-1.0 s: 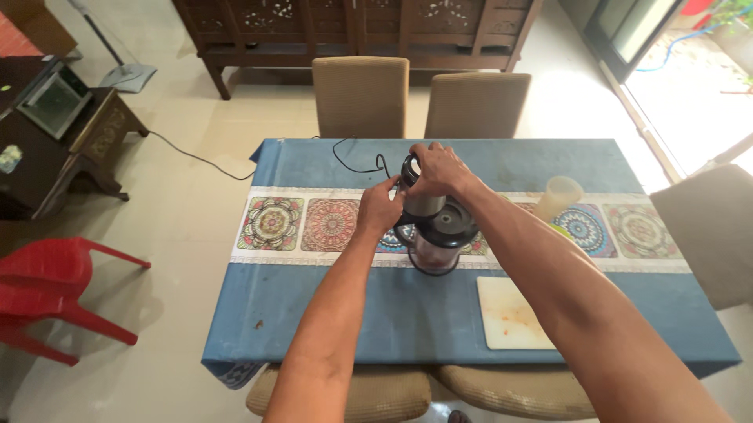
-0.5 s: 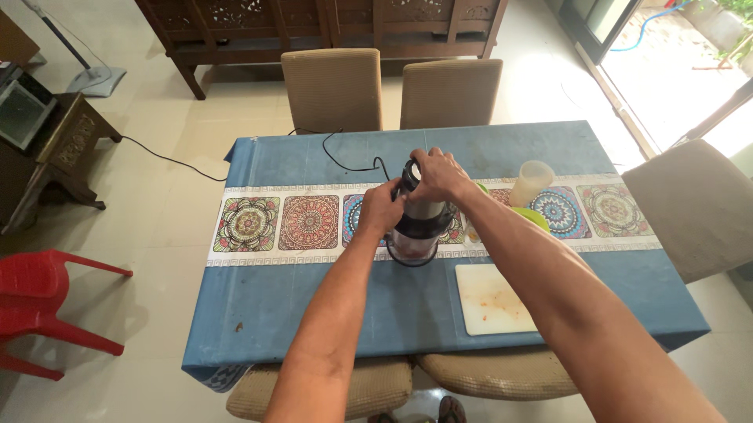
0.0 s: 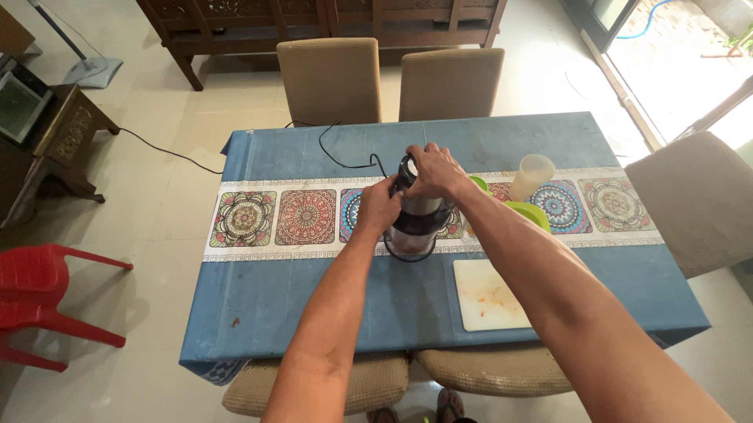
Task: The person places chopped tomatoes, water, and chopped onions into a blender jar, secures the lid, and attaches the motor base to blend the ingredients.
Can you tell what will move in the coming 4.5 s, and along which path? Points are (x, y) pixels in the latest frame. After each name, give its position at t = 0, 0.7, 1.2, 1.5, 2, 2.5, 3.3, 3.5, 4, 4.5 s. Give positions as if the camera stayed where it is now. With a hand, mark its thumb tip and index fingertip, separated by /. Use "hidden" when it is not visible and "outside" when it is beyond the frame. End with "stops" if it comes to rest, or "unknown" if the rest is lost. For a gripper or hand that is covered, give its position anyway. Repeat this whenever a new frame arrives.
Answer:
left hand: (402, 191)/(398, 174) (403, 195)/(403, 179) (398, 191)/(401, 173) (408, 197)/(401, 175) (411, 199)/(398, 179) (406, 202)/(397, 177) (406, 201)/(397, 173) (411, 207)/(396, 178) (410, 211)/(395, 177) (412, 214)/(396, 180)
right hand: (407, 197)/(411, 150) (408, 202)/(412, 157) (414, 203)/(408, 159) (419, 200)/(407, 157) (416, 201)/(400, 158) (409, 207)/(404, 159) (405, 203)/(417, 159) (412, 206)/(405, 162) (412, 203)/(401, 160) (414, 210)/(401, 167)

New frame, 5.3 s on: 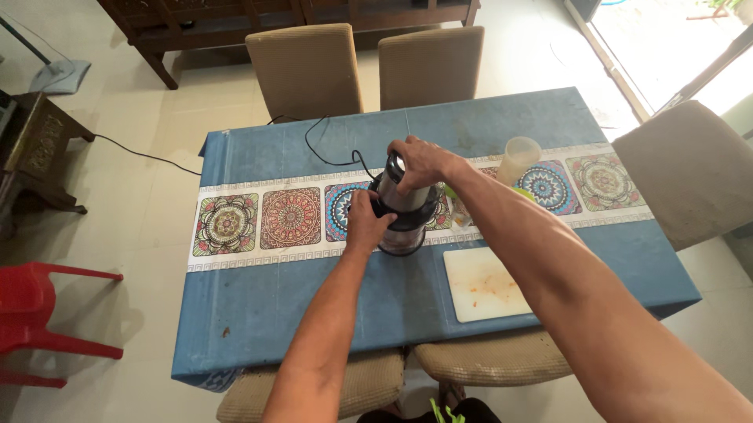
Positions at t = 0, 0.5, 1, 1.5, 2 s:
steel and black blender motor unit: (402, 183) (415, 158) (415, 167) (402, 181) (401, 184)
left hand: (395, 216)/(374, 196) (402, 203)/(401, 195) (394, 201)/(393, 198) (387, 200)/(375, 182) (407, 207)/(377, 187)
right hand: (402, 192)/(391, 152) (417, 170)/(405, 125) (418, 179)/(402, 135) (400, 193)/(383, 152) (406, 201)/(380, 162)

